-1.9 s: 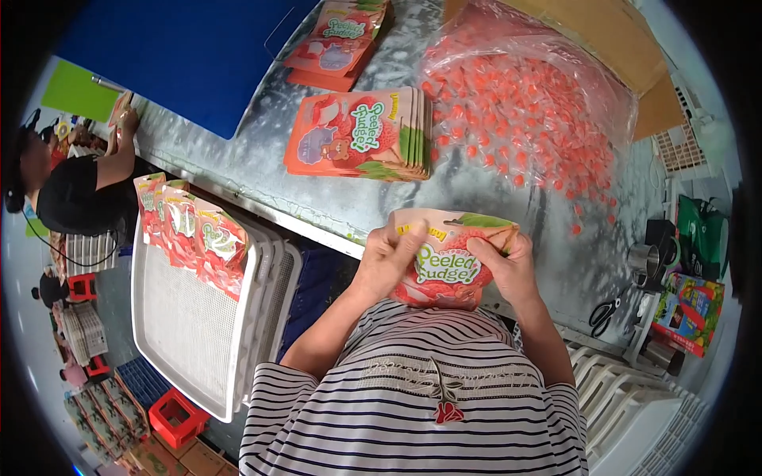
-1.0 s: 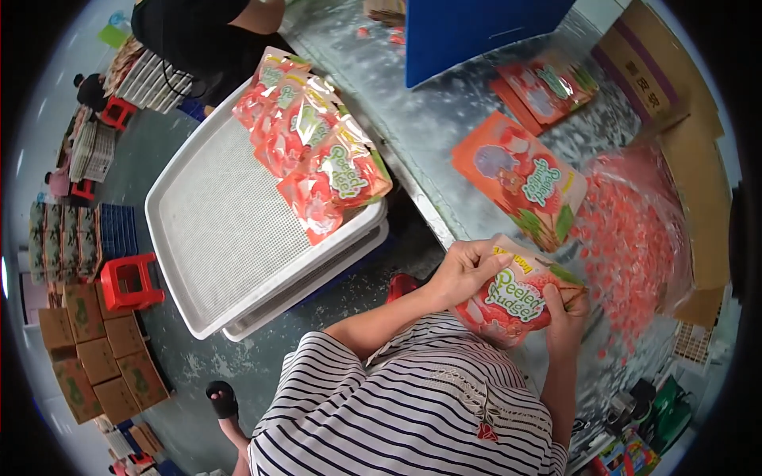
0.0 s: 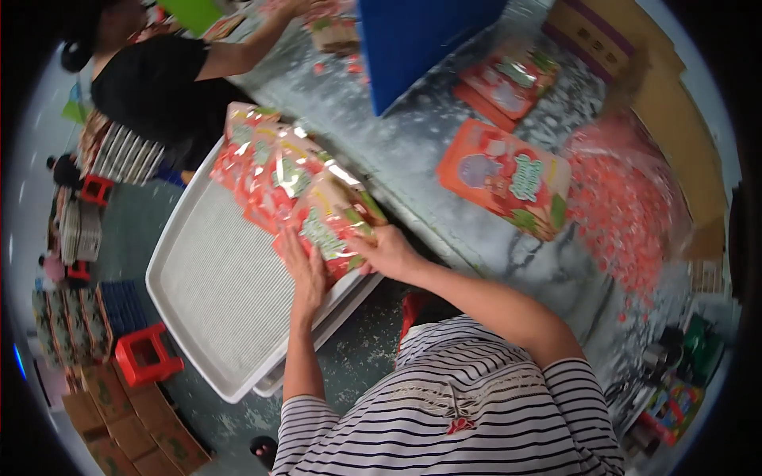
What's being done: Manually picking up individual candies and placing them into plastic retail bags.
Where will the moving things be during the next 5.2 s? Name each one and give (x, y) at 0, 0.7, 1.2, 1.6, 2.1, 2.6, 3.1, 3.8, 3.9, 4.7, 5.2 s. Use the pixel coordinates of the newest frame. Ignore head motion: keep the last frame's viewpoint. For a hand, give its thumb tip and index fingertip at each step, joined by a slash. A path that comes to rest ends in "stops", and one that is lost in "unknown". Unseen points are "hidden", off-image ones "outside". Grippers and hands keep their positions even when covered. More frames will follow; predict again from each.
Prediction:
red Peeled Fudge pouch: (331, 226) (315, 233) (332, 266) stops
red Peeled Fudge pouch: (502, 175) (504, 171) (525, 229) (505, 198) (523, 242) (549, 273) (539, 299) (520, 295) (523, 312) (521, 319) (520, 320)
handful of wrapped red candies: hidden hidden hidden hidden hidden hidden hidden hidden hidden (605, 293) (584, 308)
left hand: (318, 248)/(292, 225) (308, 240)/(278, 221) (490, 266)/(506, 236) (506, 288)/(520, 253) (525, 296)/(570, 281) (534, 314)/(566, 301) (535, 326)/(559, 317) (531, 339)/(539, 328) (536, 350)/(543, 342) (538, 323)/(542, 316) (532, 335)/(536, 327)
right hand: (351, 243)/(353, 244) (545, 195)/(543, 200) (571, 244)/(563, 249) (542, 204)/(538, 205) (549, 282)/(552, 289) (557, 311)/(558, 322) (559, 324)/(556, 305) (546, 311)/(540, 305) (549, 309)/(543, 302) (585, 286)/(597, 276) (582, 299)/(596, 287)

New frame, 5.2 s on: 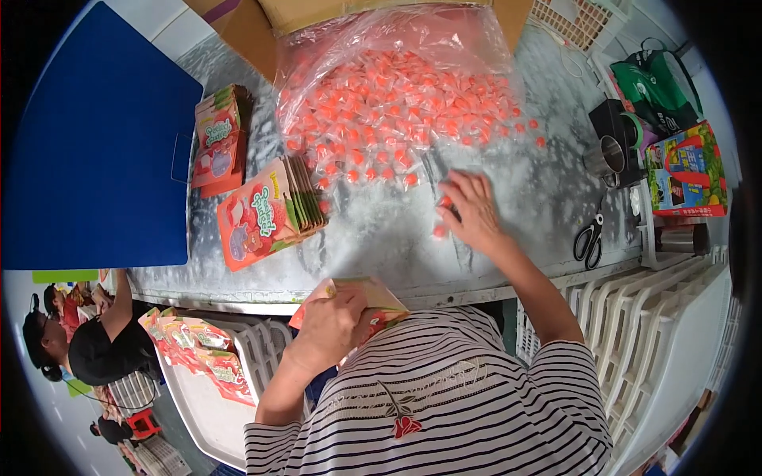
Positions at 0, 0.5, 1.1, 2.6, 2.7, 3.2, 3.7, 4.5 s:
red Peeled Fudge pouch: (355, 309) (339, 320) (344, 322) (360, 296) (362, 295) (352, 289) (358, 288) (349, 302)
handful of wrapped red candies: (452, 214) (431, 237) (426, 245) (434, 222) (432, 220) (376, 239) (377, 253) hidden
left hand: (369, 316)/(364, 307) (334, 316)/(328, 304) (339, 317)/(336, 305) (361, 290)/(355, 278) (362, 288)/(359, 278) (386, 301)/(386, 290) (388, 298)/(393, 285) (349, 301)/(344, 291)
right hand: (442, 208)/(447, 182) (463, 223)/(471, 188) (423, 273)/(420, 252) (418, 217)/(419, 221) (417, 210)/(418, 217) (366, 234)/(368, 220) (381, 252)/(374, 235) (395, 229)/(381, 211)

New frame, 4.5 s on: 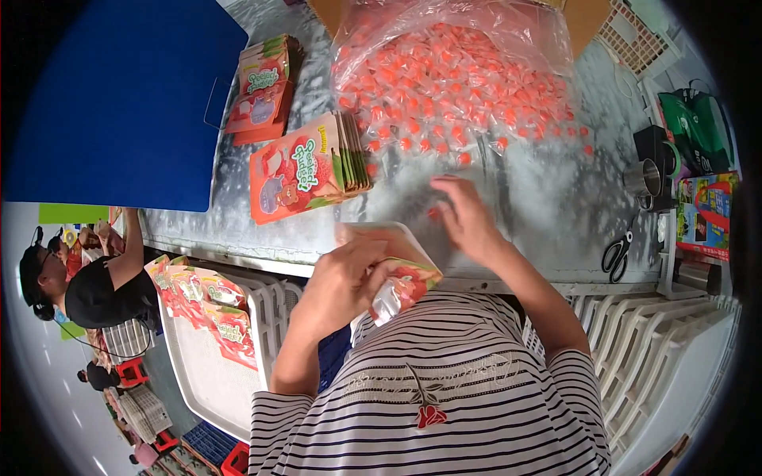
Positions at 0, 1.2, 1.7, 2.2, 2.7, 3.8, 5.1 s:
red Peeled Fudge pouch: (393, 271) (353, 255) (354, 270) (360, 260) (357, 261) (391, 247) (381, 244)
handful of wrapped red candies: hidden (446, 151) (440, 143) (442, 180) (460, 190) (482, 194) (423, 222)
left hand: (393, 270)/(390, 259) (359, 267)/(346, 269) (356, 280)/(348, 275) (363, 269)/(351, 272) (360, 272)/(350, 272) (395, 259)/(385, 254) (426, 269)/(422, 258)
right hand: (444, 206)/(433, 185) (415, 232)/(405, 201) (421, 161)/(422, 137) (429, 184)/(433, 155) (462, 188)/(462, 171) (476, 203)/(474, 193) (432, 238)/(418, 191)

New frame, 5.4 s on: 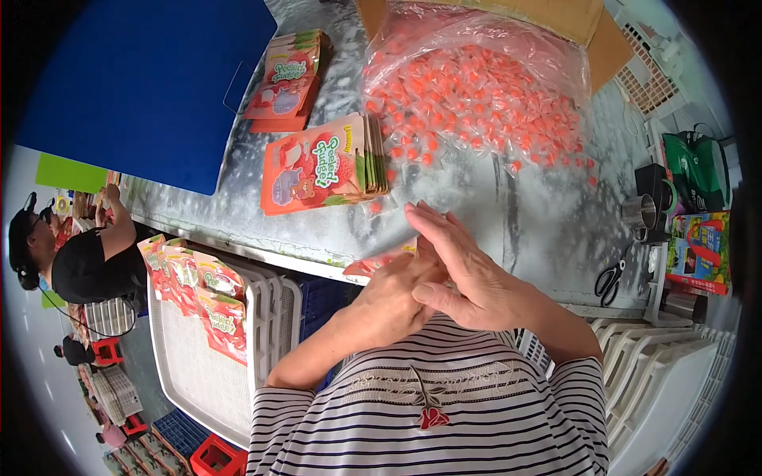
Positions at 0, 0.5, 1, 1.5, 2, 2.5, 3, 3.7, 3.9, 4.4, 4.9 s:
red Peeled Fudge pouch: (387, 262) (347, 271) (376, 255) (345, 264) (353, 262) (356, 262) (367, 264) (407, 236) (408, 232) (383, 234) (410, 231)
wrapped red candy: (375, 208) (372, 209) (417, 194) hidden hidden hidden hidden hidden hidden hidden hidden
handful of wrapped red candies: hidden hidden (396, 155) (420, 152) (440, 182) (463, 221) (456, 224) (501, 202) (485, 189) (413, 189) hidden
left hand: (438, 299)/(442, 280) (353, 298)/(349, 292) (380, 276)/(370, 273) (347, 283)/(339, 282) (354, 283)/(348, 280) (354, 280)/(349, 277) (367, 288)/(362, 282) (401, 256)/(396, 251) (406, 253)/(399, 248) (422, 257)/(424, 244) (412, 260)/(402, 259)
right hand: (429, 279)/(413, 212) (388, 227)/(372, 209) (420, 201)/(412, 191) (408, 167)/(406, 148) (424, 199)/(418, 176) (515, 186)/(511, 170) (433, 253)/(437, 212) (493, 204)/(492, 200) (477, 200)/(475, 191) (402, 201)/(404, 174) (480, 212)/(480, 200)

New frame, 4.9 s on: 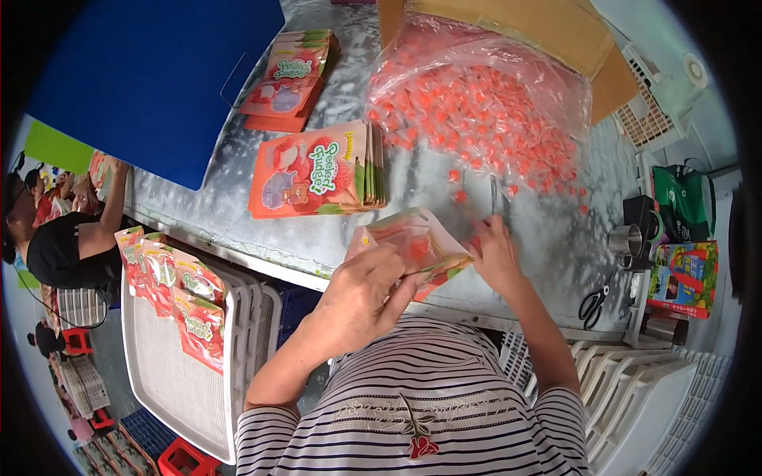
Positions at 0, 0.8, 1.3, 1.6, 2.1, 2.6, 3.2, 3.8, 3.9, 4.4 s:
red Peeled Fudge pouch: (413, 250) (381, 280) (415, 263) (417, 271) (434, 306) (397, 278) (414, 279) (406, 284) (405, 284) (254, 253)
left hand: (414, 280)/(404, 279) (424, 312)/(436, 293) (427, 310)/(431, 294) (406, 301)/(396, 226) (426, 296)/(444, 274) (358, 251)/(383, 245) (372, 246)/(388, 256) (379, 251)/(387, 242) (370, 248)/(383, 246) (305, 283)/(221, 256)
right hand: (474, 234)/(475, 221) (437, 277)/(431, 270) (452, 301)/(449, 289) (463, 302)/(449, 295) (448, 332)/(453, 317) (424, 254)/(438, 199) (444, 238)/(436, 236) (420, 247)/(414, 251) (425, 245)/(420, 247) (288, 230)/(289, 225)

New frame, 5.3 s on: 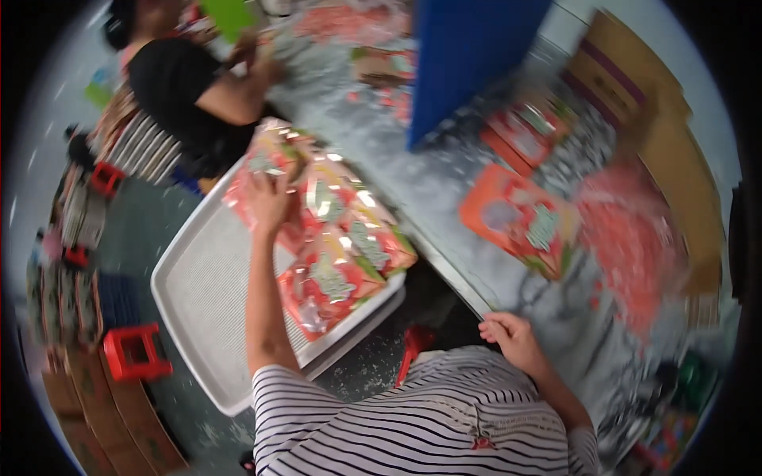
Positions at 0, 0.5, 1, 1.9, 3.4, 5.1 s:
red Peeled Fudge pouch: (519, 219) (516, 216) (536, 237) (523, 339) (533, 345) (533, 352)
handful of wrapped red candies: hidden hidden hidden hidden (582, 341) (567, 350)
left hand: (289, 191)/(280, 174) (501, 246)/(500, 209) (523, 280)/(528, 249) (519, 371)/(531, 365) (529, 352)/(533, 349) (528, 356)/(533, 349)
right hand: (490, 324)/(484, 318) (545, 248)/(550, 254) (562, 265)/(557, 276) (537, 356)/(540, 358) (587, 263)/(598, 249) (533, 369)/(552, 334)

